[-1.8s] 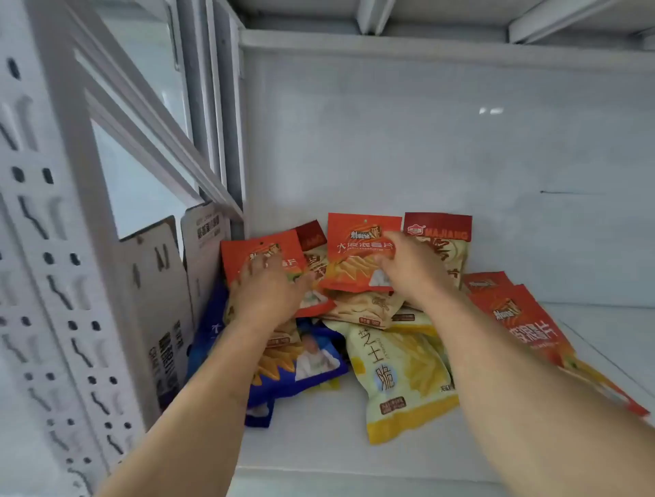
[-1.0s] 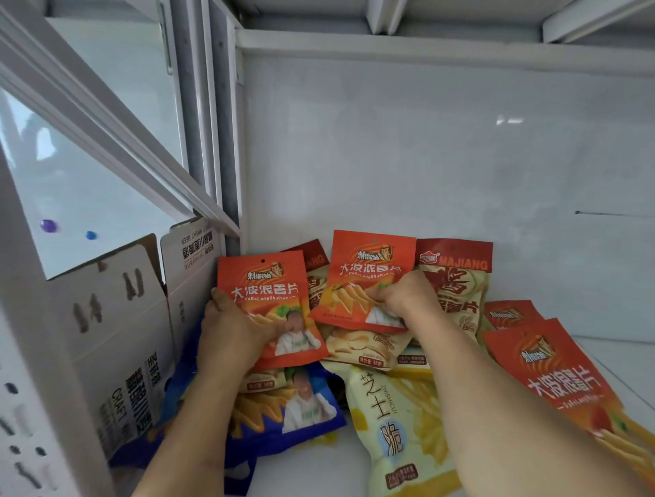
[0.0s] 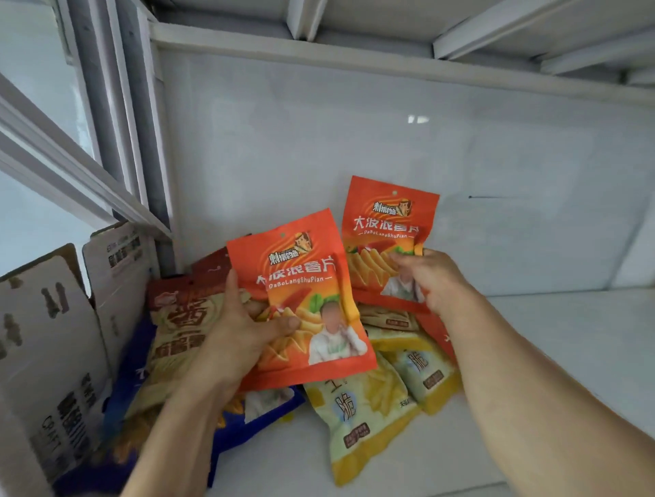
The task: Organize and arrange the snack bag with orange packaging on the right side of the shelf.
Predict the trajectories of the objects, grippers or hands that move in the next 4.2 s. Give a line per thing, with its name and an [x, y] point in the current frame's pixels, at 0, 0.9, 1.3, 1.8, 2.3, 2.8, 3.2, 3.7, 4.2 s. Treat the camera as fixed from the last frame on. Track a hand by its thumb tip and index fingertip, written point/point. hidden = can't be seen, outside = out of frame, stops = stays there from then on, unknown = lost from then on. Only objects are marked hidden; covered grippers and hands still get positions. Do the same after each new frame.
orange chip bag: [300, 302] [624, 342] outside outside outside outside outside outside outside
orange chip bag: [387, 244] outside outside outside outside [638, 257] stops
left hand: [301, 323]/[251, 263] [627, 365]/[581, 321] outside outside outside outside outside outside/[651, 290] [644, 345]/[647, 343]
right hand: [389, 255]/[397, 260] outside outside outside outside outside outside outside outside/[641, 317]

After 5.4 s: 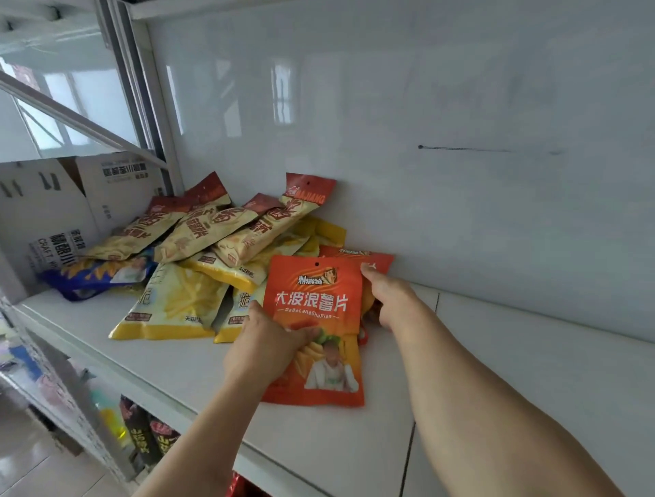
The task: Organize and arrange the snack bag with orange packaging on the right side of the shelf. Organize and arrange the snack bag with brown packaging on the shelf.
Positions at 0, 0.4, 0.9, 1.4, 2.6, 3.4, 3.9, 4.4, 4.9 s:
orange chip bag: [313, 328] [323, 337] [339, 339] [508, 394] outside outside outside outside outside
orange chip bag: [366, 277] [375, 278] [418, 316] outside outside outside outside outside hidden
left hand: [327, 327]/[270, 309] [312, 331]/[273, 305] [320, 352]/[311, 336] [508, 412]/[489, 386] outside outside outside outside [545, 469]/[540, 471]
right hand: [355, 261]/[362, 285] [367, 267]/[356, 283] [430, 302]/[407, 311] outside outside outside outside outside [641, 449]/[616, 435]

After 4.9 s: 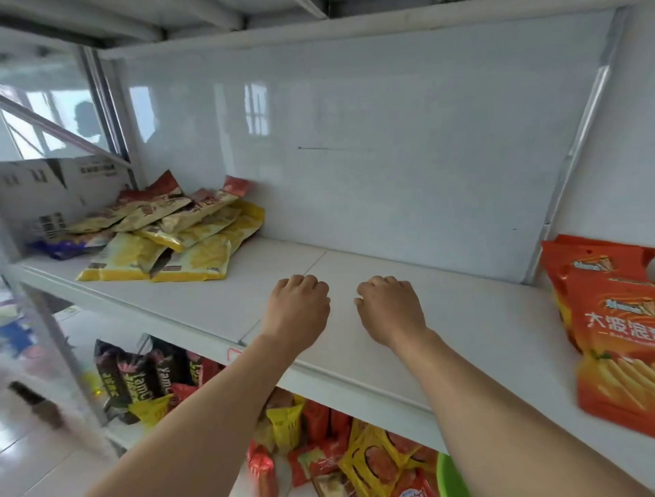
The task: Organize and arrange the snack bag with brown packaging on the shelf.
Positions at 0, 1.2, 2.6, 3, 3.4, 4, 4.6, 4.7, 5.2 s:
brown and cream Majiang chip bag: hidden [151, 196] [183, 233] [258, 264] [330, 253] [417, 266] [477, 286] [483, 289] [493, 294]
brown and cream Majiang chip bag: hidden [203, 201] [263, 225] [343, 260] [419, 262] [484, 267] [493, 230] stops
left hand: [318, 310]/[313, 308] [150, 196]/[143, 195] [197, 238]/[205, 237] [266, 266]/[268, 267] [335, 255]/[345, 258] [409, 267]/[417, 271] [466, 283]/[465, 285] [477, 285]/[471, 287] [486, 288]/[469, 286]
right hand: [359, 293]/[362, 295] [185, 198]/[218, 209] [258, 226]/[261, 230] [339, 259]/[344, 265] [418, 262]/[419, 265] [484, 267]/[486, 271] [525, 257]/[501, 277] [510, 257]/[496, 277] [497, 272]/[505, 281]

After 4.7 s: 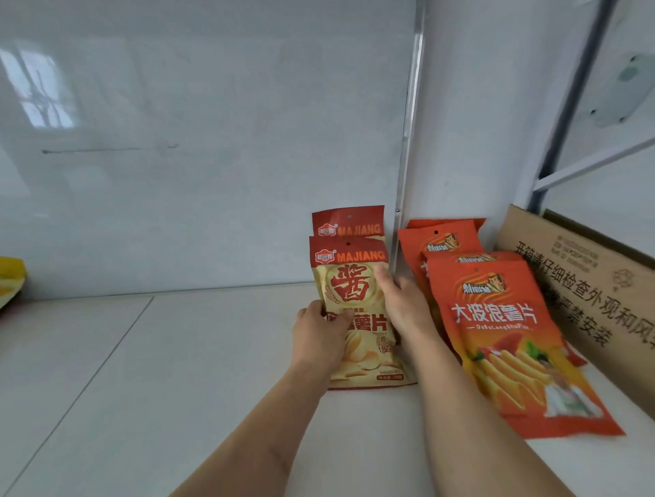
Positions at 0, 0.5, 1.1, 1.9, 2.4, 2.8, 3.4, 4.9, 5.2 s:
brown and cream Majiang chip bag: [357, 312] [369, 310] [352, 238] stops
brown and cream Majiang chip bag: outside outside outside outside outside outside outside [143, 355] [229, 357]
brown and cream Majiang chip bag: outside outside outside outside outside outside outside [289, 328] [363, 336]
left hand: [350, 305]/[345, 306] [360, 303]/[342, 302] [214, 324]/[210, 314] outside outside outside outside [155, 351]/[173, 336] [237, 353]/[246, 339]
right hand: [376, 262]/[367, 284] [367, 277]/[376, 282] [272, 308]/[276, 294] outside outside outside outside [291, 316]/[296, 325] [369, 324]/[365, 335]

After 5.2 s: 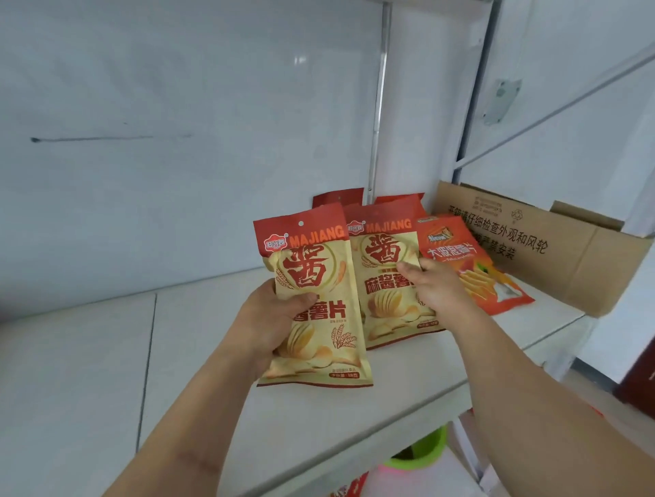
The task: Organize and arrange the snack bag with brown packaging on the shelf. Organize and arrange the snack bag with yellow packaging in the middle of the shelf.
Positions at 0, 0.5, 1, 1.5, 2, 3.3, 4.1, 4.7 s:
brown and cream Majiang chip bag: [315, 297] [391, 305] [400, 297] [386, 285] stops
brown and cream Majiang chip bag: [392, 272] [389, 268] [352, 219] stops
yellow cheese snack bag: outside outside outside outside outside outside outside [81, 372]
left hand: [317, 294]/[314, 287] [391, 304]/[382, 296] [401, 289]/[377, 294] [388, 280]/[364, 286] [339, 288]/[320, 288] outside outside outside
right hand: [395, 262]/[395, 269] [408, 252]/[405, 274] [398, 263]/[395, 262] [383, 257]/[379, 257] [368, 252]/[373, 232] outside outside [40, 362]/[66, 349]

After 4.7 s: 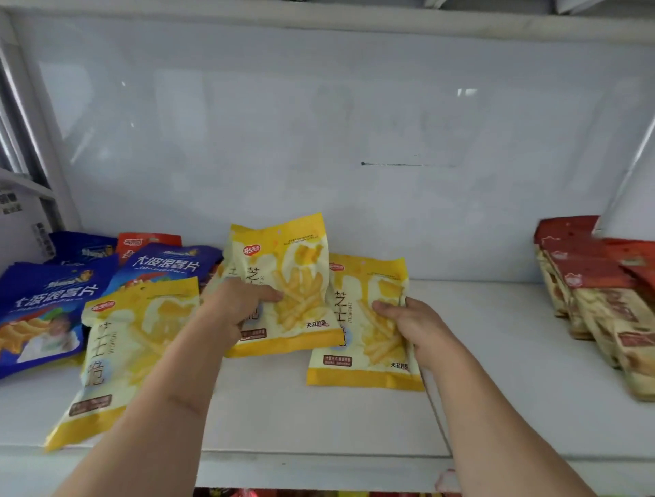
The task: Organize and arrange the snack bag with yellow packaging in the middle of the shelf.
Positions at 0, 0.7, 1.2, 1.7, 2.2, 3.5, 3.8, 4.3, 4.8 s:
yellow cheese snack bag: [281, 285] [440, 293] [464, 297] [504, 301] [501, 298] [492, 303] stops
yellow cheese snack bag: [366, 322] [496, 294] [491, 294] [469, 251] stops
yellow cheese snack bag: [128, 354] [128, 354] [128, 354] [128, 354] [128, 354] [128, 354] [128, 354] [151, 347] [138, 372]
yellow cheese snack bag: [266, 268] [266, 268] [266, 268] [266, 268] [266, 268] [266, 268] [266, 268] [263, 277] [279, 296]
left hand: [298, 297]/[276, 289] [440, 301]/[426, 290] [465, 304]/[444, 292] [502, 307]/[476, 294] [508, 300]/[478, 291] [297, 318]/[282, 308] [218, 303]/[186, 291] [186, 331]/[104, 319] [168, 348]/[100, 312]
right hand: [368, 307]/[372, 303] [510, 273]/[514, 268] [491, 279]/[493, 279] [528, 246]/[509, 265] [494, 266]/[495, 271] [310, 302]/[315, 290] [264, 287]/[283, 282] [249, 286]/[286, 285] [260, 311]/[279, 303]

